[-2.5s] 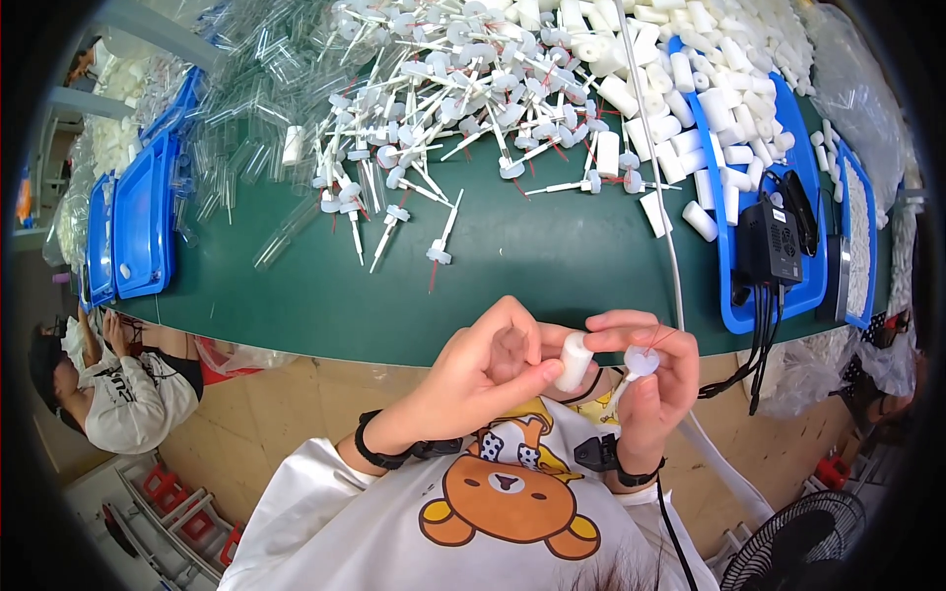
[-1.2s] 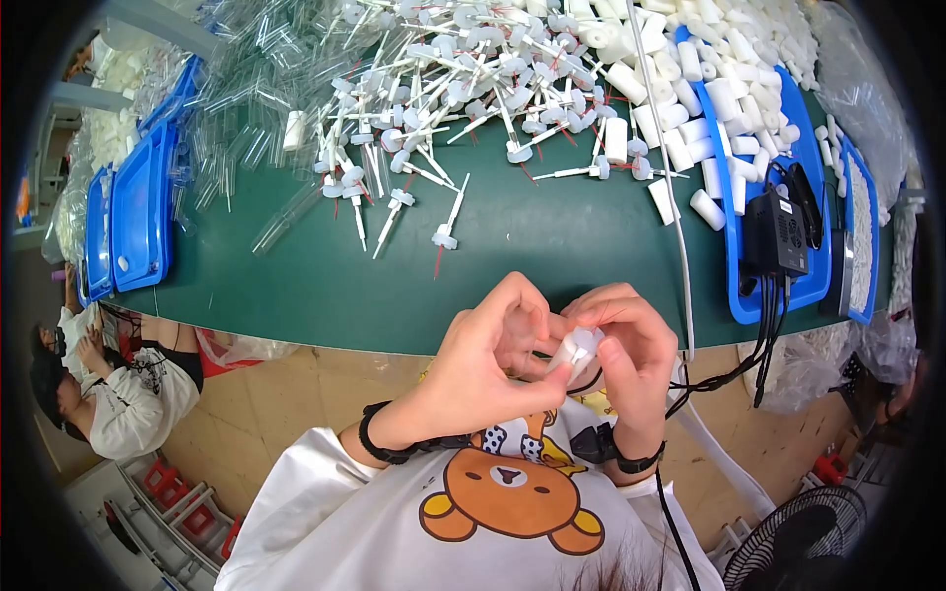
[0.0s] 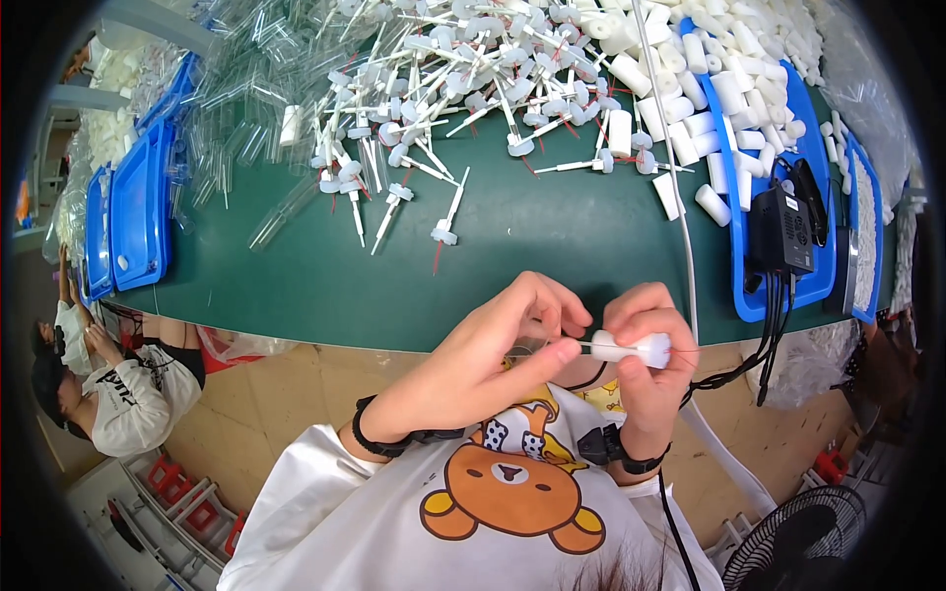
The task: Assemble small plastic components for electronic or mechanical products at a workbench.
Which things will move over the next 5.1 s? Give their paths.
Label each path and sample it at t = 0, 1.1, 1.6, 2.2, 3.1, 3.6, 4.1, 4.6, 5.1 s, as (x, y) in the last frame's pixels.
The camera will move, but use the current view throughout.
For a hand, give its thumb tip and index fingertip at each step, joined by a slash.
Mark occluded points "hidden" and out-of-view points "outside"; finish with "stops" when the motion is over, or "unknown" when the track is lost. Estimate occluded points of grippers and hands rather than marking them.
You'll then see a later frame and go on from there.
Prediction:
white foam cylinder: (613, 347) (584, 371) (597, 361) (587, 348) (581, 360) (580, 345) (578, 350) (547, 370) (544, 359)
grey-capped white stem with red wires: (650, 350) (615, 362) (632, 354) (598, 336) (598, 340) (593, 334) (589, 333) (563, 354) (559, 338)
clear plastic tube: (532, 349) (569, 377) (593, 363) (584, 351) (579, 363) (579, 348) (576, 353) (545, 372) (544, 361)
left hand: (574, 356)/(552, 331) (581, 405)/(590, 362) (595, 384)/(608, 352) (575, 341)/(597, 348) (568, 341)/(607, 343) (572, 356)/(597, 352) (574, 355)/(606, 358) (552, 335)/(590, 340) (549, 334)/(571, 323)
right hand: (598, 368)/(606, 339) (560, 381)/(574, 338) (649, 365)/(602, 323) (619, 327)/(529, 307) (611, 358)/(572, 274) (581, 356)/(571, 296) (616, 328)/(535, 300) (585, 348)/(510, 299) (565, 344)/(487, 322)

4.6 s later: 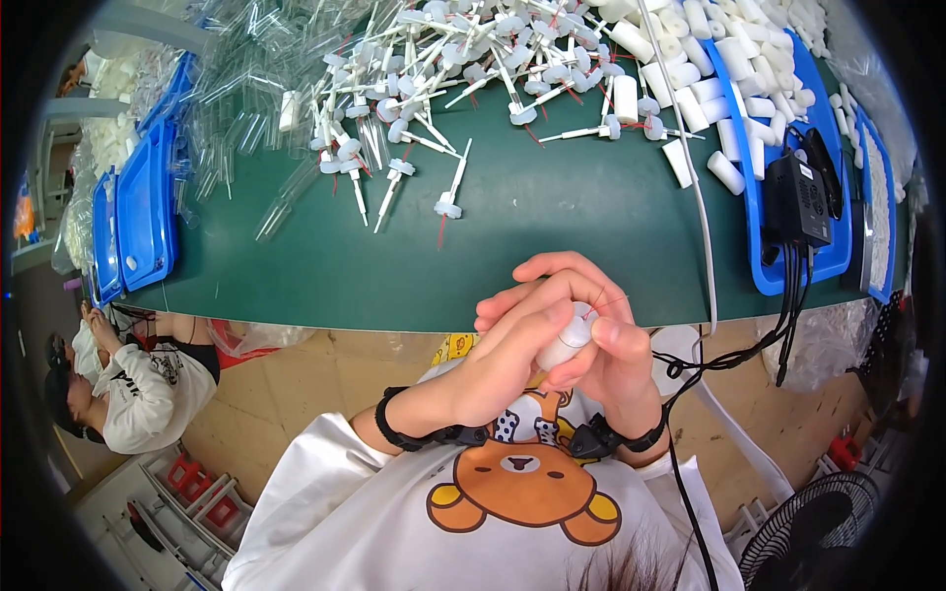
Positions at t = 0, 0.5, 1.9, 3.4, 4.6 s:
white foam cylinder: (559, 347) (556, 336) (578, 412) hidden (516, 319)
grey-capped white stem with red wires: (575, 329) (571, 312) (587, 410) (544, 324) (525, 290)
clear plastic tube: (557, 349) (556, 337) hidden hidden (516, 322)
left hand: (563, 309)/(604, 315) (560, 308)/(583, 297) (601, 460)/(587, 401) (574, 331)/(545, 321) (503, 249)/(537, 320)
right hand: (598, 321)/(518, 273) (577, 318)/(496, 299) (554, 463)/(516, 308) (531, 346)/(478, 264) (583, 261)/(472, 254)

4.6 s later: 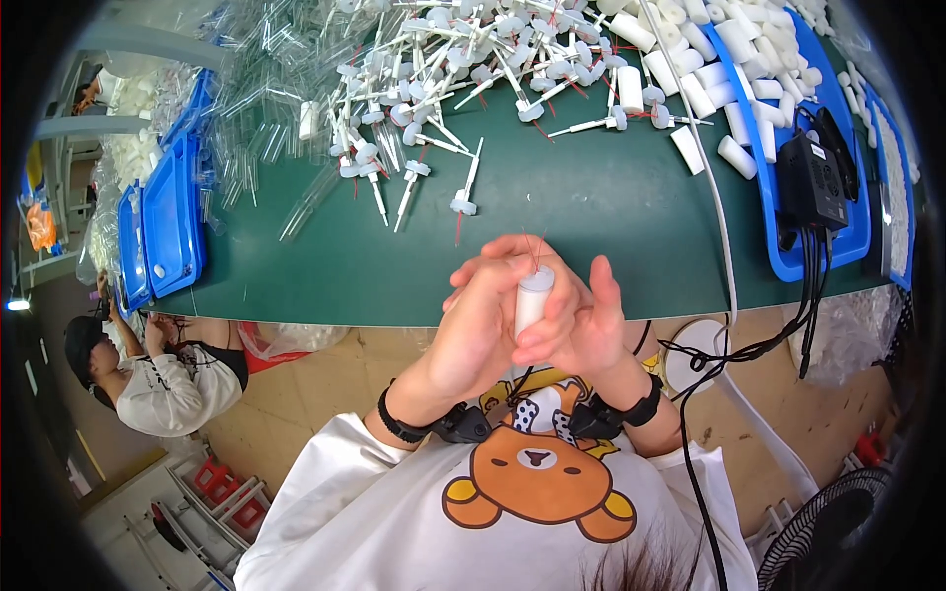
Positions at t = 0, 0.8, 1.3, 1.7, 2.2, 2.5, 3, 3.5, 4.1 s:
white foam cylinder: (529, 309) hidden hidden (521, 332) (508, 306) (520, 330) (530, 344) (543, 371) hidden
grey-capped white stem with red wires: (537, 281) (526, 376) (523, 372) (534, 316) (521, 272) (529, 300) (546, 326) (559, 361) (536, 360)
clear plastic tube: (529, 312) hidden hidden (521, 333) (508, 309) (520, 332) (529, 346) hidden hidden
left hand: (514, 241)/(549, 310) (578, 425)/(518, 383) (561, 415)/(517, 390) (549, 361)/(542, 355) (485, 228)/(559, 294) (525, 318)/(547, 307) (528, 334)/(568, 341) (594, 405)/(572, 373) (562, 396)/(547, 371)
right hand: (595, 252)/(488, 249) (501, 404)/(458, 325) (494, 393)/(457, 320) (546, 401)/(464, 276) (591, 344)/(482, 269) (611, 337)/(473, 274) (570, 379)/(460, 320) (549, 402)/(469, 329) (511, 392)/(465, 337)

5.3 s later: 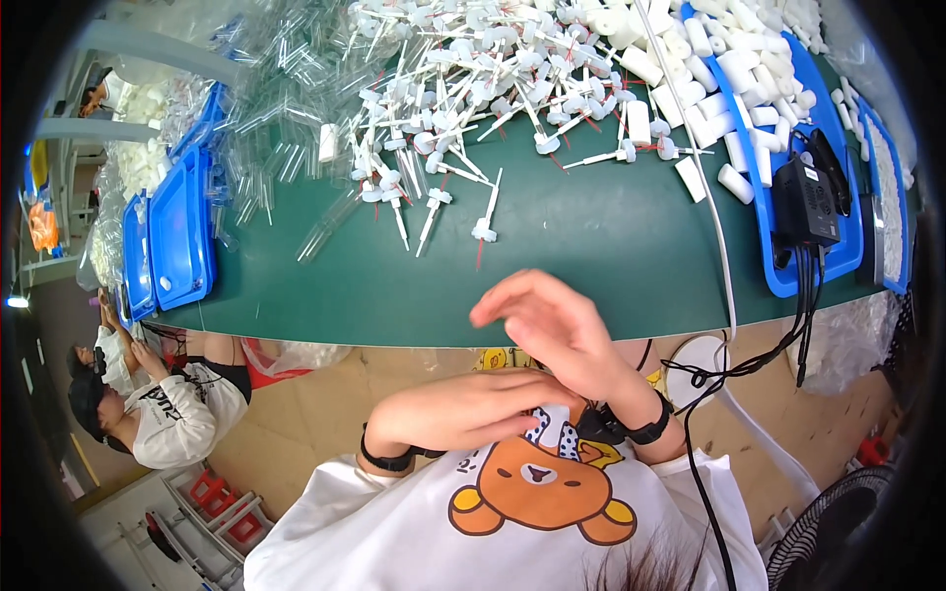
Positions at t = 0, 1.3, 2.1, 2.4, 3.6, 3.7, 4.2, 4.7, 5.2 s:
white foam cylinder: (735, 183) (738, 176) (736, 184) (617, 307) (579, 292) (581, 295) (579, 293) (589, 307) (591, 315)
grey-capped white stem with red wires: (622, 152) (767, 169) (779, 168) (672, 244) (678, 279) (657, 285) (606, 306) (602, 290) (601, 294)
left hand: (536, 416)/(565, 396) (549, 293)/(562, 290) (569, 315)/(584, 282) (602, 344)/(598, 260) (578, 312)/(584, 265) (580, 314)/(586, 266) (578, 306)/(585, 266) (587, 325)/(597, 284) (598, 326)/(576, 267)
right hand: (512, 327)/(490, 294) (720, 192)/(749, 149) (733, 203)/(781, 146) (616, 334)/(676, 220) (667, 288)/(666, 251) (651, 302)/(650, 262) (593, 323)/(593, 284) (589, 307)/(597, 268) (607, 294)/(599, 278)

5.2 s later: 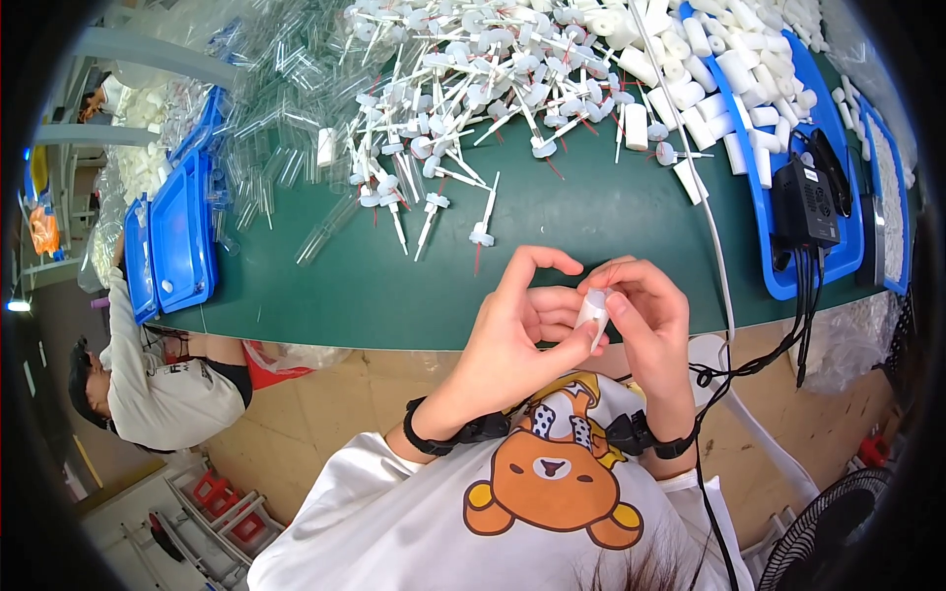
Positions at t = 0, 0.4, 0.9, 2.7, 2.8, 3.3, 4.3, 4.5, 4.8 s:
white foam cylinder: (588, 319) (590, 307) (606, 305) (615, 297) (590, 345) (578, 374) (576, 359) (573, 363) (573, 352)
grey-capped white stem with red wires: (597, 300) (603, 292) (615, 297) (652, 301) (631, 345) (616, 373) (610, 348) (610, 355) (605, 341)
clear plastic tube: (313, 244) (313, 244) (313, 244) hidden (438, 360) (525, 385) (553, 366) (554, 367) (559, 354)
left hand: (595, 330)/(573, 271) (596, 323)/(577, 299) (591, 318)/(591, 306) (379, 303)/(357, 280) (465, 357)/(457, 320) (566, 393)/(561, 347) (576, 383)/(555, 361) (582, 385)/(562, 361) (585, 371)/(566, 347)
right hand: (604, 298)/(596, 282) (611, 297)/(605, 268) (585, 321)/(578, 277) (624, 319)/(625, 257) (575, 385)/(590, 321) (563, 395)/(576, 355) (572, 369)/(573, 330) (579, 376)/(580, 350) (579, 354)/(573, 336)

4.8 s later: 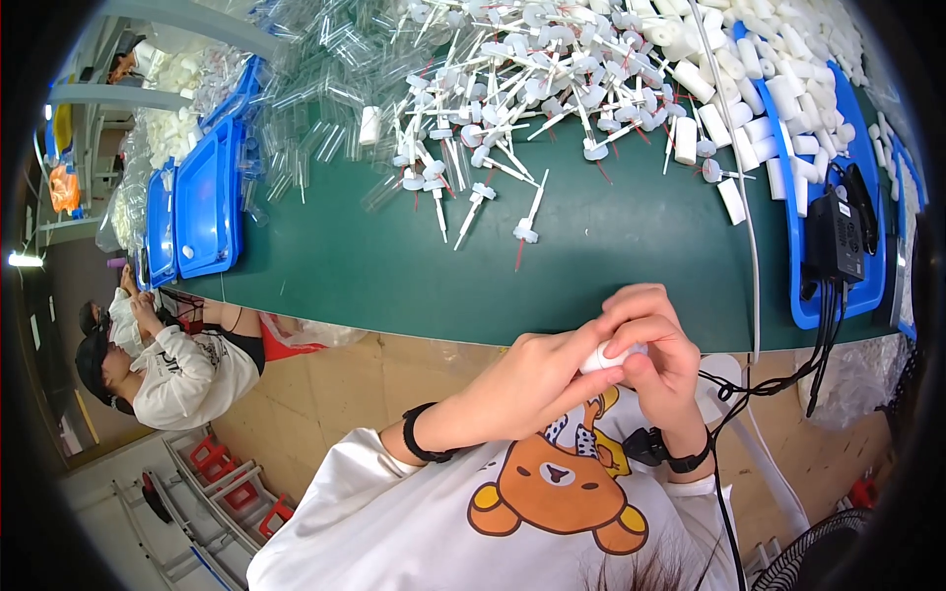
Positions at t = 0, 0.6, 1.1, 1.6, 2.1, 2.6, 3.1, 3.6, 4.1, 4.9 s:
white foam cylinder: (603, 358) (610, 366) (616, 363) (606, 373) (596, 382) (583, 354) (598, 341) (569, 337) (581, 334) (580, 331)
grey-capped white stem with red wires: (636, 350) (641, 359) (641, 359) (641, 367) (610, 351) (596, 331) (599, 306) (575, 311) stops
clear plastic tube: (599, 359) (605, 367) (613, 368) (608, 377) (602, 386) (617, 357) (653, 343) (629, 337) (643, 339) hidden
left hand: (612, 377)/(596, 352) (620, 383)/(615, 353) (619, 379)/(619, 362) (626, 376)/(632, 384) (618, 350)/(599, 397) (591, 324)/(599, 364) (586, 304)/(611, 324) (567, 299)/(571, 338) (569, 286)/(594, 322) (581, 309)/(603, 289)
right hand: (610, 360)/(606, 342) (613, 379)/(619, 347) (623, 376)/(611, 347) (646, 377)/(604, 352) (606, 402)/(585, 327) (542, 403)/(601, 298) (662, 354)/(692, 266) (689, 297)/(694, 263) (690, 293)/(689, 266) (687, 286)/(683, 267)

